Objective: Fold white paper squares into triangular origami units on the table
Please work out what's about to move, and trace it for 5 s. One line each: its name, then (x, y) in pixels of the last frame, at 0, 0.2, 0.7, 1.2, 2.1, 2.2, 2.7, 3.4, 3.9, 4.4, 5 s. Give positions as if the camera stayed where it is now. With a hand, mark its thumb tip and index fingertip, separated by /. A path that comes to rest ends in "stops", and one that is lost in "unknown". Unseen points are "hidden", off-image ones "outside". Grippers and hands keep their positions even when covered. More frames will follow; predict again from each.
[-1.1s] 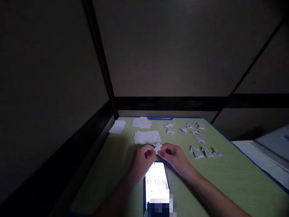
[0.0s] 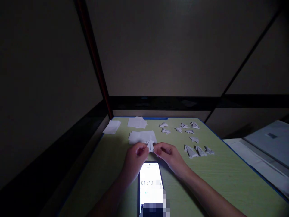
left hand: (148, 148)/(148, 153) (148, 147)/(147, 150) (146, 147)/(149, 147) (148, 149)/(150, 153) (151, 149)/(150, 151) (150, 149)/(149, 152) (149, 147)/(147, 151) (151, 151)/(151, 155) stops

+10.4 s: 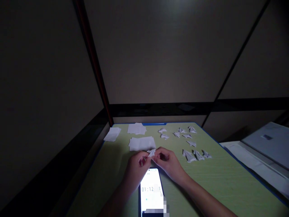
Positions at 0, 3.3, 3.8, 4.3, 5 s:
right hand: (151, 157)/(154, 159) (154, 152)/(156, 156) stops

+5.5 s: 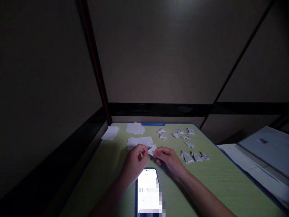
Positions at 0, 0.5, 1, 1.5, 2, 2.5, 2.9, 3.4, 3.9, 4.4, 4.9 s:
left hand: (147, 152)/(148, 154) (149, 153)/(148, 154) (149, 154)/(148, 157) (150, 156)/(149, 157) (150, 155)/(151, 154) (153, 155)/(153, 153) (152, 155)/(149, 156) (149, 152)/(148, 155) (152, 152)/(152, 154) stops
right hand: (153, 152)/(154, 155) (153, 153)/(154, 155) (152, 154)/(155, 156) (151, 156)/(155, 158) (152, 155)/(156, 157) (153, 153)/(155, 156) (152, 155)/(153, 155) (152, 156)/(152, 152) (153, 157)/(153, 154) (153, 153)/(155, 149) (153, 154)/(153, 156)

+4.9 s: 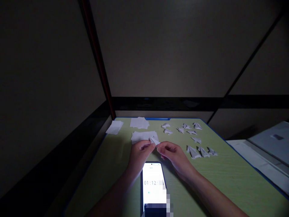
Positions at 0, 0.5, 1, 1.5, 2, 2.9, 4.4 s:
folded white paper origami unit: (154, 141) (158, 144) (157, 146) (156, 147) (156, 147) (155, 149) hidden
left hand: (156, 144)/(155, 149) (157, 147)/(159, 150) (154, 145)/(153, 143) (156, 146)/(152, 152) (157, 149)/(154, 152) (152, 143)/(154, 145) (154, 152)/(155, 154)
right hand: (157, 148)/(157, 150) (160, 147)/(161, 148) (159, 148)/(160, 150) (159, 148)/(160, 152) (158, 148)/(160, 153) (158, 150)/(159, 152) (157, 155)/(155, 158)

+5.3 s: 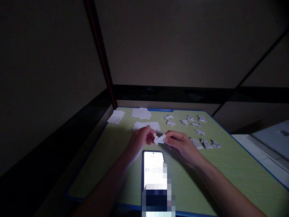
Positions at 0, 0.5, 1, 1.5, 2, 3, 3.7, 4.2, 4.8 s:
folded white paper origami unit: (159, 139) (163, 134) (161, 136) (160, 135) (163, 132) (165, 138) (166, 152) (162, 155) (159, 155)
left hand: (152, 130)/(155, 138) (162, 141)/(162, 141) (160, 141)/(160, 144) (160, 141)/(159, 144) (159, 140)/(161, 141) (156, 137)/(160, 134) (165, 143)/(163, 144) (164, 142)/(160, 144) (163, 146)/(161, 148)
right hand: (164, 139)/(164, 142) (165, 134)/(165, 138) (163, 136)/(164, 140) (163, 136)/(163, 140) (164, 135)/(164, 138) (165, 140)/(164, 145) (167, 150)/(160, 152) (165, 154)/(160, 156) (162, 153)/(163, 155)

